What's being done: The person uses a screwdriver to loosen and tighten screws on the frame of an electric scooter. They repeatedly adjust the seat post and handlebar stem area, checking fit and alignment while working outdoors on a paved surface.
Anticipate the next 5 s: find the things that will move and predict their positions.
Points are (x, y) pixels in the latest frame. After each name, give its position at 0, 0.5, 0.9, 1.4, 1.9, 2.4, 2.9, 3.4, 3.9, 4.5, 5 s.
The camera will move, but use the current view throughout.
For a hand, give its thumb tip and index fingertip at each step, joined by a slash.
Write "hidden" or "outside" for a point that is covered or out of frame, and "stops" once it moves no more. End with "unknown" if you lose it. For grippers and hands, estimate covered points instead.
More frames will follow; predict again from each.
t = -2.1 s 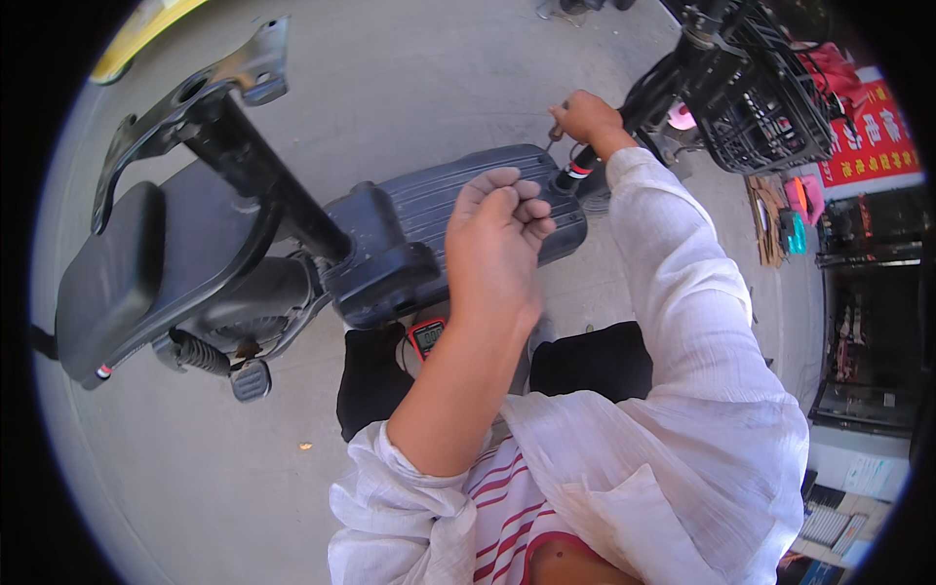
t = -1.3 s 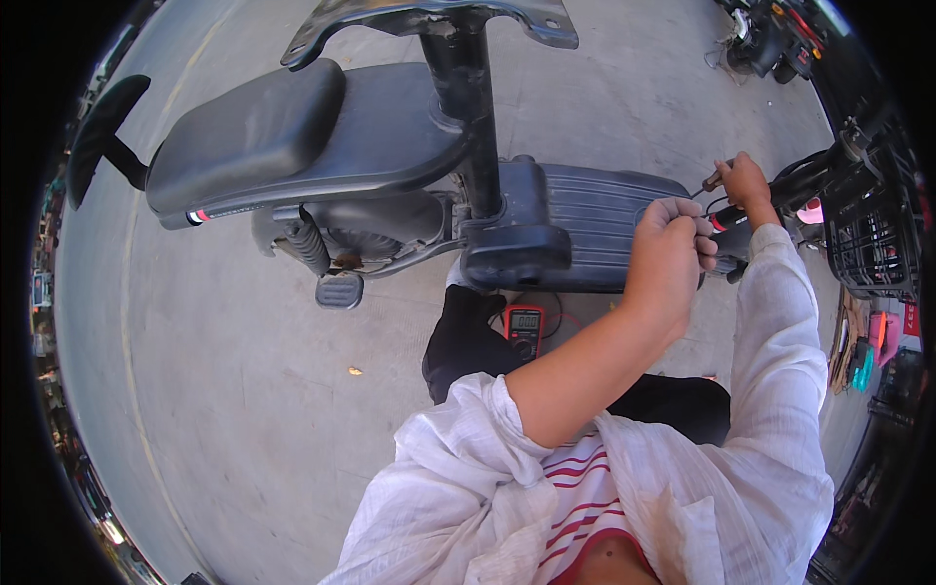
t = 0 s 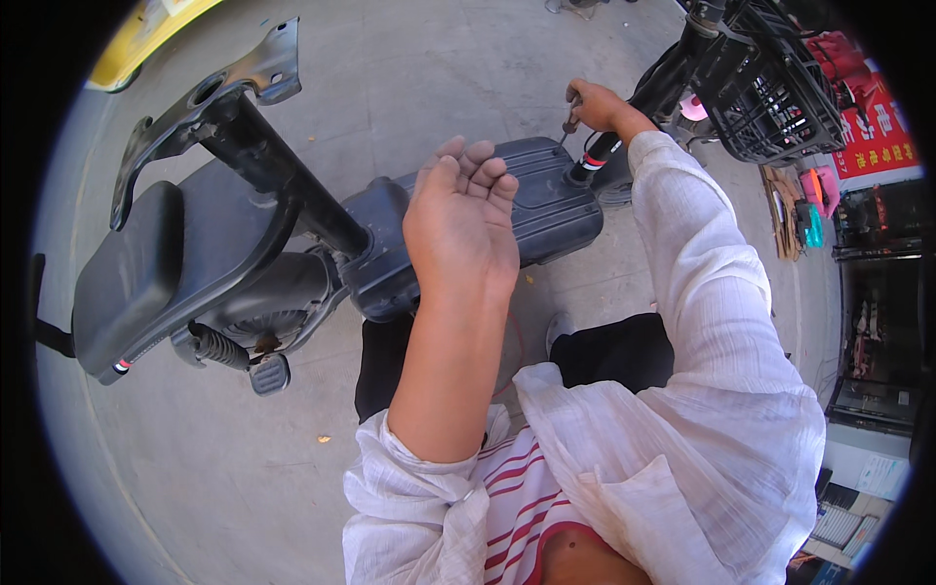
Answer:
brown-handled screwdriver: (570, 124) (570, 125) (571, 128) (555, 39) (586, 155) (595, 196) (577, 229) (459, 239) (372, 233) (406, 173) (477, 105)
small dark screw: hidden hidden hidden (419, 147) (419, 145) (431, 147) (385, 187) (285, 233) (244, 279) (284, 249) (371, 154)
left hand: (446, 161)/(462, 145) (438, 152)/(458, 142) (426, 166)/(445, 148) (395, 144)/(416, 134) (397, 134)/(417, 139) (399, 137)/(428, 136) (354, 180)/(378, 183) (256, 240)/(282, 228) (220, 289)/(238, 279) (267, 258)/(285, 246) (393, 253)/(398, 246)
right hand: (573, 107)/(571, 98) (574, 106)/(582, 97) (578, 109)/(585, 101) (624, 33)/(613, 34) (685, 184)/(670, 164) (694, 239)/(688, 212) (691, 278)/(688, 241) (588, 256)/(588, 205) (474, 198)/(463, 182) (490, 111)/(480, 123) (544, 63)/(537, 75)

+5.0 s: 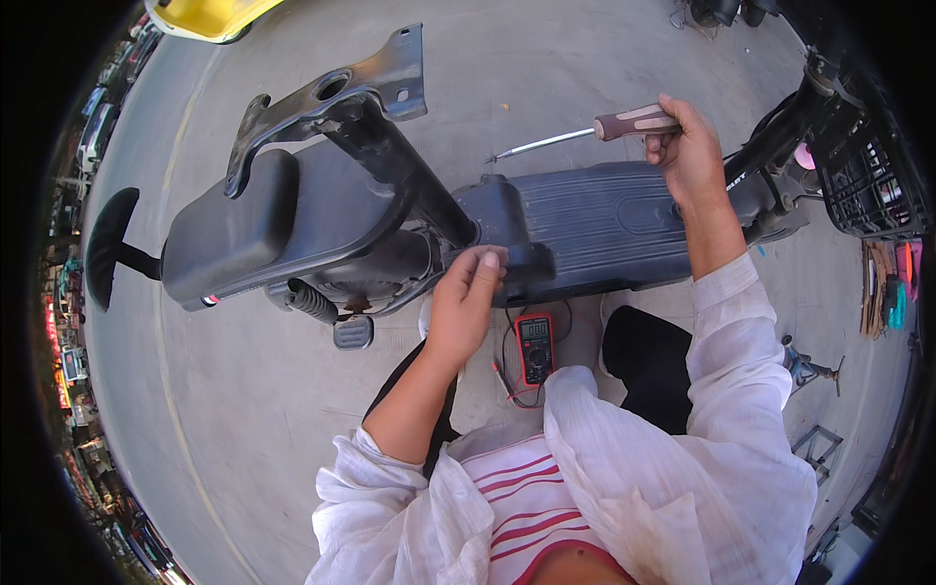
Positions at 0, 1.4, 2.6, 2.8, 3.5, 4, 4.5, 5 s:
brown-handled screwdriver: (597, 129) (473, 127) (466, 146) (473, 149) hidden hidden hidden hidden
left hand: (497, 259)/(503, 251) (435, 338)/(417, 291) (578, 287)/(581, 261) (573, 295)/(566, 278) (407, 240)/(410, 233) (433, 241)/(442, 236) (442, 240)/(450, 235) (451, 236)/(459, 237)
right hand: (665, 98)/(658, 108) (468, 124)/(475, 111) (473, 139)/(458, 129) (481, 159)/(451, 153) (464, 142)/(442, 129) (461, 144)/(440, 127) (468, 140)/(449, 125) (470, 137)/(451, 117)

